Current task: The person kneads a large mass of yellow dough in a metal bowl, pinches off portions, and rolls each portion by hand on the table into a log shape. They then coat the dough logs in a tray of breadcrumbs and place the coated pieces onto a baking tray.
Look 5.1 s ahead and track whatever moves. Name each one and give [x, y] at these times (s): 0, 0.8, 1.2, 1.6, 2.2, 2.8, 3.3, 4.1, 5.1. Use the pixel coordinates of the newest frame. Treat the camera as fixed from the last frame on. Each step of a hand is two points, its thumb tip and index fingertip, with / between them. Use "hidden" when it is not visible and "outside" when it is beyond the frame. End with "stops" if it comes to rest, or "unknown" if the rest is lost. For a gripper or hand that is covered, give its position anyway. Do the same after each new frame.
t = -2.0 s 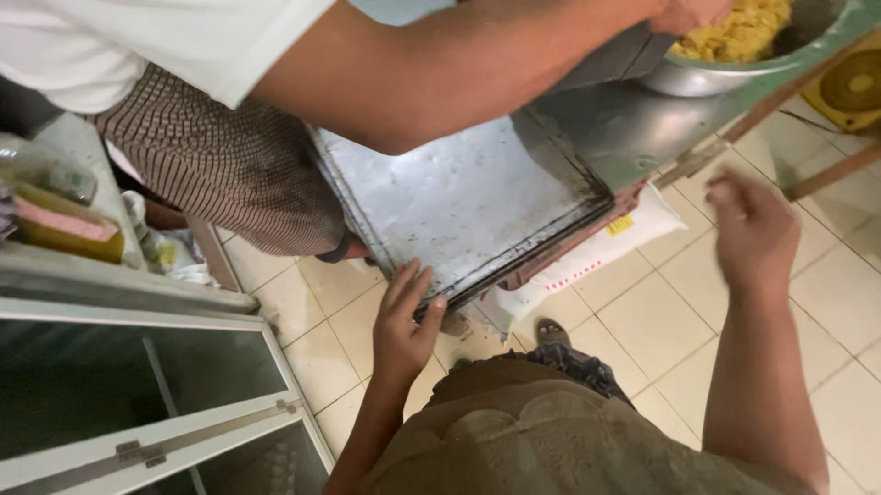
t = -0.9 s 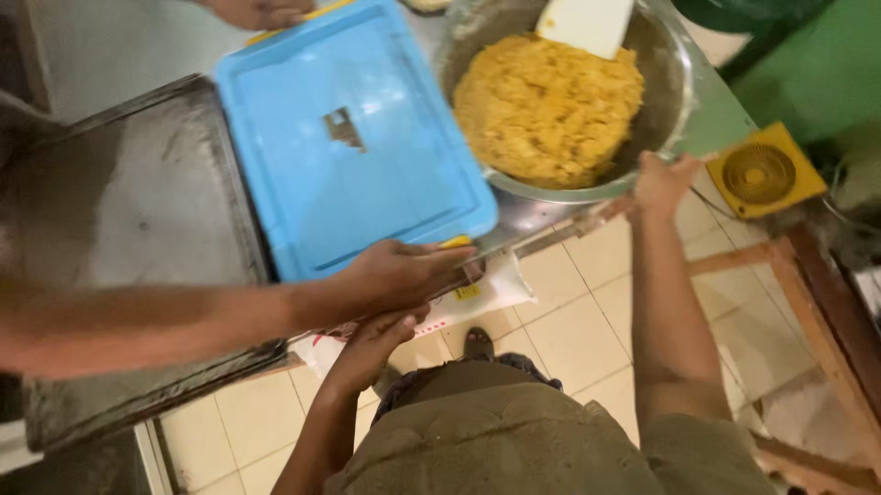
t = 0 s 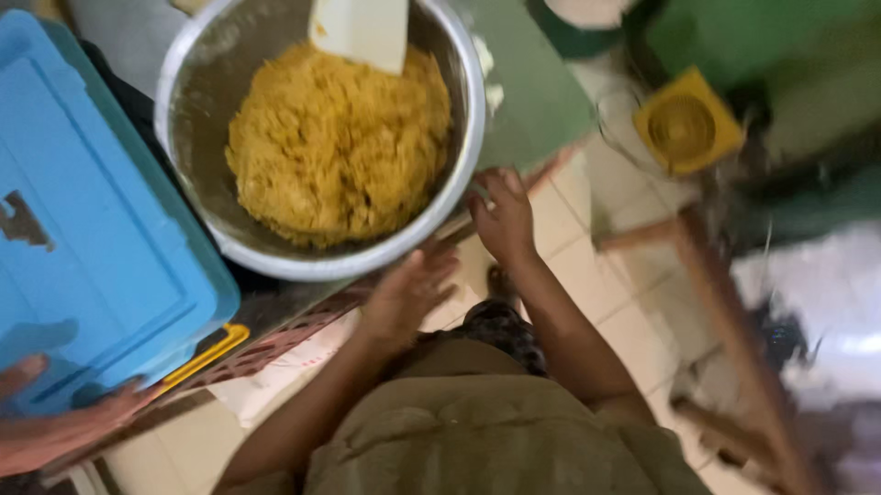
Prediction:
left hand: [404, 250]/[435, 237] [380, 239]/[395, 222] [372, 236]/[387, 217] [375, 231]/[386, 218] [383, 214]/[401, 200] [387, 211]/[402, 198] [393, 212]/[408, 199] [410, 227]/[423, 217] [511, 170]/[520, 171]
right hand: [471, 196]/[476, 177] [438, 171]/[411, 161] [404, 146]/[373, 134] [448, 110]/[440, 108] [460, 174]/[441, 162] [439, 135]/[413, 132] [421, 122]/[395, 114] [484, 49]/[487, 39] [458, 46]/[446, 51]

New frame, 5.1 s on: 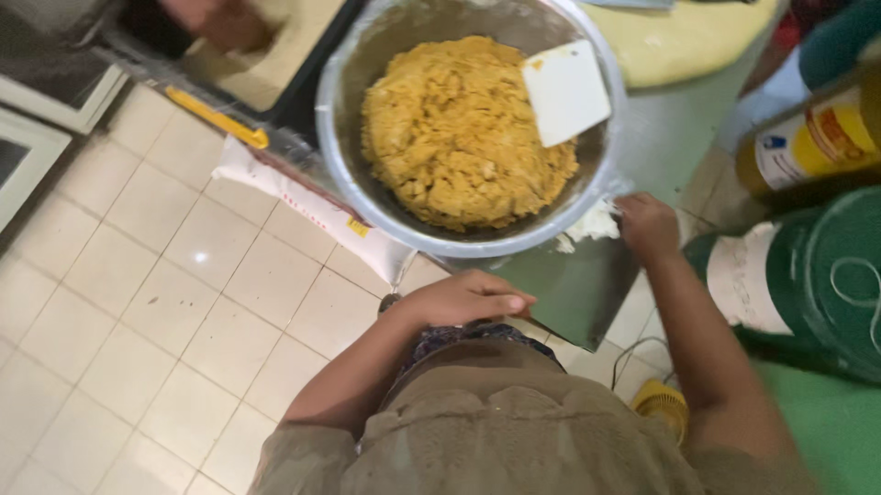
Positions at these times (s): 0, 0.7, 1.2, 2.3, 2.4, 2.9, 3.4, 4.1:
left hand: [519, 304]/[528, 309] [524, 295]/[532, 297] [512, 260]/[530, 239] [552, 239]/[560, 198] [546, 235]/[549, 194] [336, 229]/[340, 196] [239, 137]/[247, 98] [118, 81]/[130, 46]
right hand: [618, 199]/[609, 191] [644, 226]/[623, 192] [652, 207]/[662, 161] [563, 274]/[561, 258] [566, 271]/[571, 268] [562, 278]/[576, 266] [560, 159]/[553, 150] [170, 49]/[163, 21]

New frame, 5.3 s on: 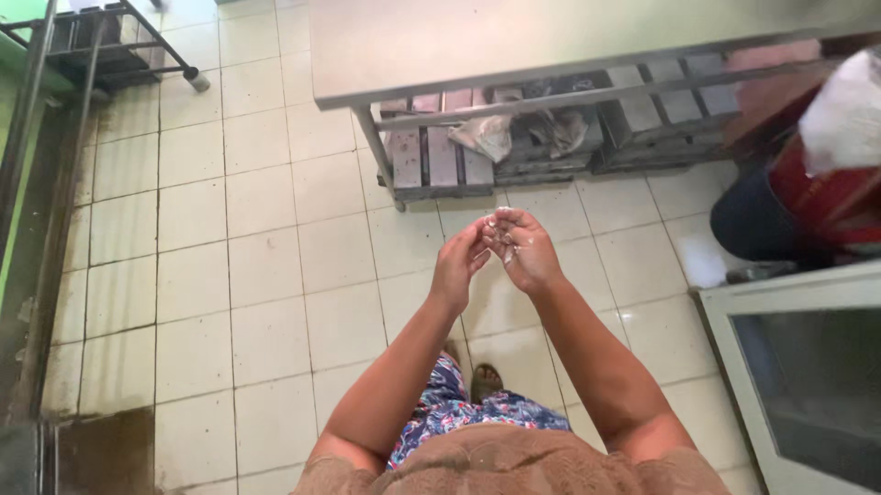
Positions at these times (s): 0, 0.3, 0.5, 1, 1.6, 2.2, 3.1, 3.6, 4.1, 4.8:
white cloth rag: [483, 136] [483, 136] [483, 136] [479, 163] [468, 180] [484, 161] hidden hidden hidden hidden
left hand: [469, 226]/[488, 217] [466, 137]/[486, 143] [466, 133]/[476, 147] [469, 141]/[490, 138] [487, 170]/[493, 167] [487, 152]/[480, 149] outside outside outside outside
right hand: [503, 221]/[500, 205] [488, 143]/[486, 137] [475, 135]/[505, 104] [468, 139]/[469, 133] [465, 150]/[459, 150] [474, 144]/[474, 151] outside outside outside outside

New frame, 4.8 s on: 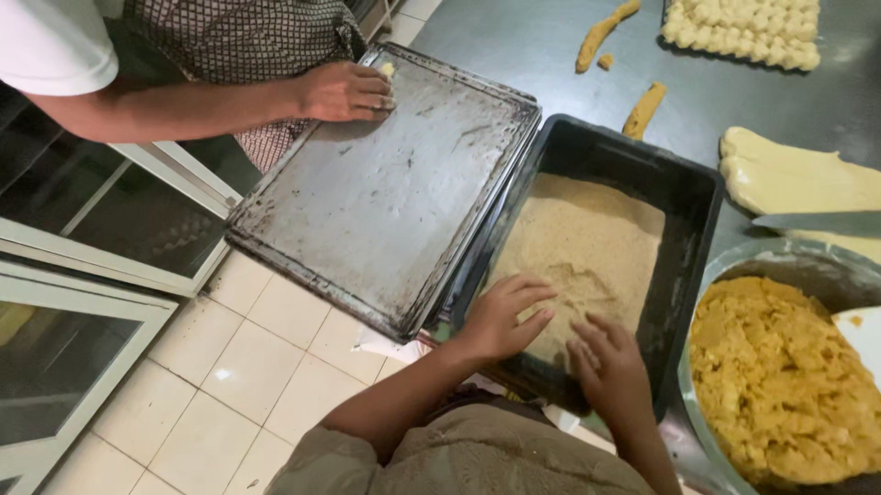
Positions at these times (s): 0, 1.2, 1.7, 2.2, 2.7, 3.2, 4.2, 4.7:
left hand: [550, 314]/[554, 293] [545, 309]/[545, 294] [546, 309]/[545, 294] [544, 316]/[545, 296] [556, 325]/[552, 299] [555, 318]/[552, 291] [531, 340]/[534, 319] [535, 309]/[537, 294]
right hand: [574, 344]/[576, 322] [567, 340]/[570, 321] [566, 337]/[568, 318] [567, 338]/[579, 302] [560, 340]/[575, 302] [562, 337]/[576, 301] [569, 354]/[577, 345] [569, 325]/[574, 328]

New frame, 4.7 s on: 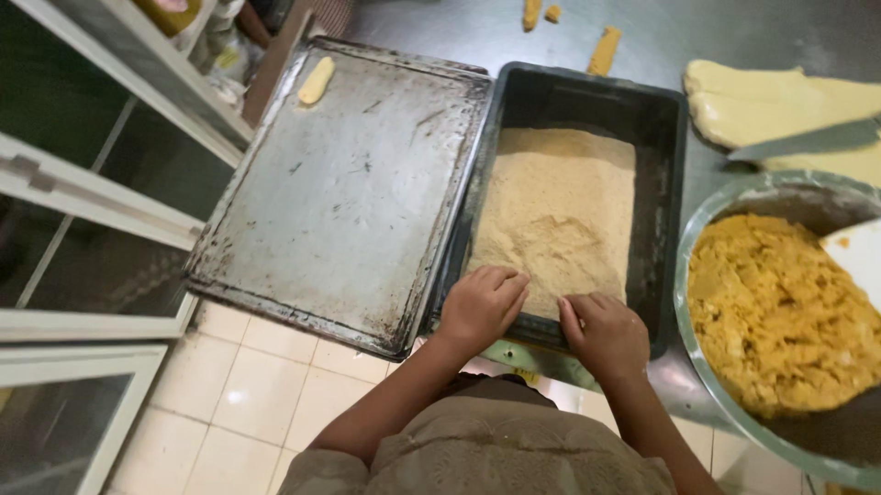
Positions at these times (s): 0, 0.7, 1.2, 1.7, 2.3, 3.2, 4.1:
left hand: [524, 293]/[523, 278] [535, 285]/[523, 260] [534, 281]/[519, 260] [532, 281]/[516, 256] [529, 281]/[514, 257] [532, 310]/[533, 275] [528, 293]/[522, 272]
right hand: [562, 301]/[567, 303] [555, 293]/[558, 282] [553, 292]/[555, 283] [551, 291]/[552, 284] [549, 291]/[551, 285] [551, 297]/[565, 258] [553, 298]/[553, 280]

